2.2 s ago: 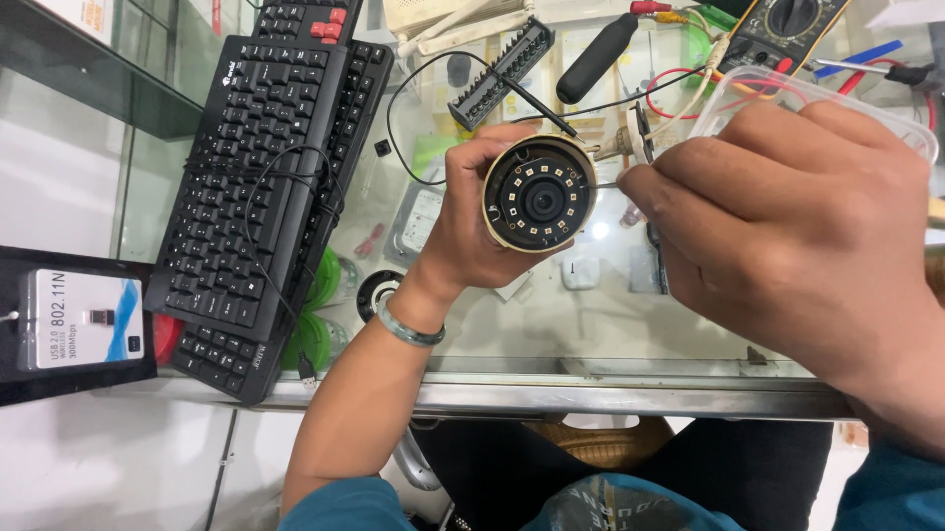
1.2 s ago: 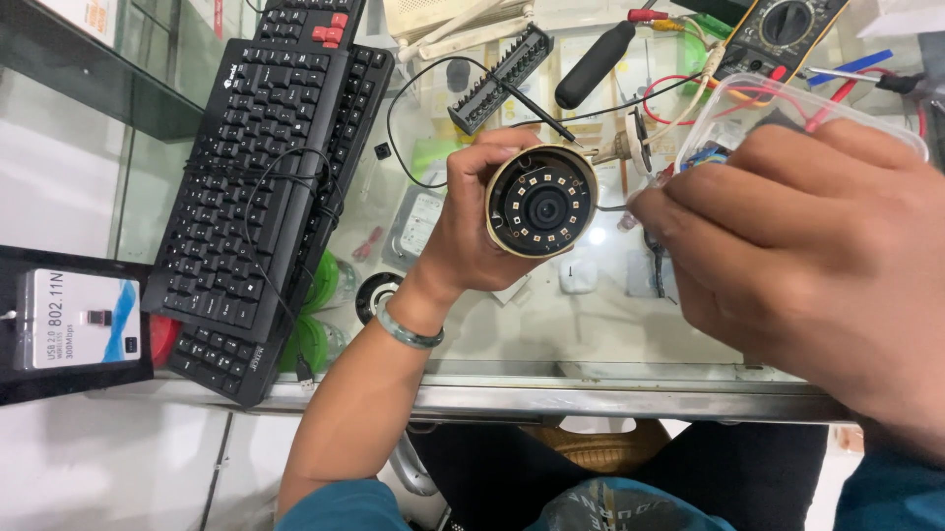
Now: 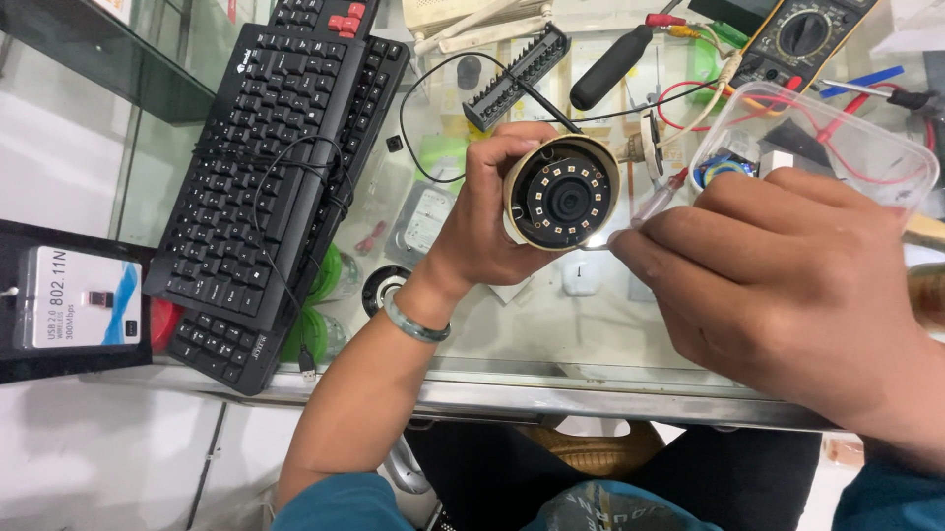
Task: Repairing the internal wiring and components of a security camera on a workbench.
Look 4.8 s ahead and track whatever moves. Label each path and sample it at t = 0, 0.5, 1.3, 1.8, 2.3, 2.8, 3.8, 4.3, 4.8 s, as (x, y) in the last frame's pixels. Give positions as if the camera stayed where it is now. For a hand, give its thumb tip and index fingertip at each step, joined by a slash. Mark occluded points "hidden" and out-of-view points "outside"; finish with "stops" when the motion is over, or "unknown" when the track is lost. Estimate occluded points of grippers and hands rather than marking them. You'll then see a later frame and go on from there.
beige bullet security camera: (560, 192) (559, 192) (571, 209) (574, 208) (574, 208) (575, 208) (580, 224) (577, 231) (577, 235)
thin metal tweezers: (598, 248) (592, 245) (574, 247) (562, 248) (562, 245) (563, 248) (598, 223) (603, 223) (608, 223)
left hand: (581, 237)/(530, 153) (580, 233)/(529, 152) (594, 247)/(547, 167) (585, 240)/(547, 166) (586, 241)/(548, 167) (586, 242)/(548, 170) (591, 255)/(559, 180) (590, 258)/(561, 185) (589, 263)/(564, 190)
right hand: (656, 225)/(635, 245) (653, 215)/(631, 247) (651, 244)/(613, 249) (631, 242)/(596, 247) (629, 242)/(598, 243) (617, 241)/(597, 250) (673, 222)/(630, 218) (694, 246)/(649, 219) (682, 230)/(640, 219)

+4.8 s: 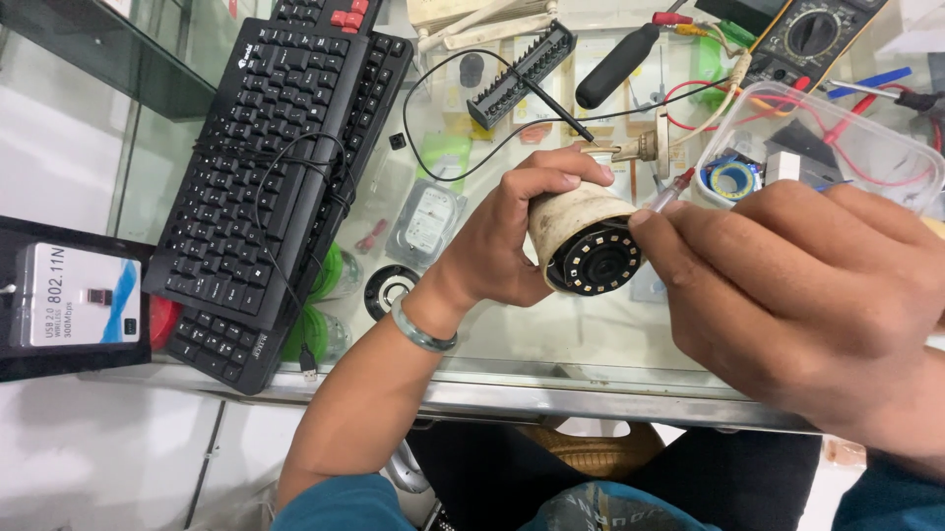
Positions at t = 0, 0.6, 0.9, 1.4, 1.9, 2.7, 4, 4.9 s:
beige bullet security camera: (585, 236) (580, 231) (581, 224) (571, 212) (573, 212) (567, 204) (563, 199) (559, 193)
thin metal tweezers: (619, 224) (620, 214) (629, 203) (666, 211) (647, 201) (644, 206) (635, 228) (608, 247)
left hand: (596, 264)/(573, 191) (594, 253)/(567, 186) (594, 248)/(564, 180) (589, 245)/(550, 167) (593, 249)/(549, 165) (590, 246)/(541, 158) (587, 236)/(534, 154) (583, 234)/(531, 150)
right hand: (695, 233)/(651, 221) (670, 200)/(660, 220) (690, 196)/(670, 212) (759, 217)/(708, 216) (699, 177)/(706, 239) (718, 192)/(697, 234) (722, 213)/(700, 255) (677, 215)/(681, 280)

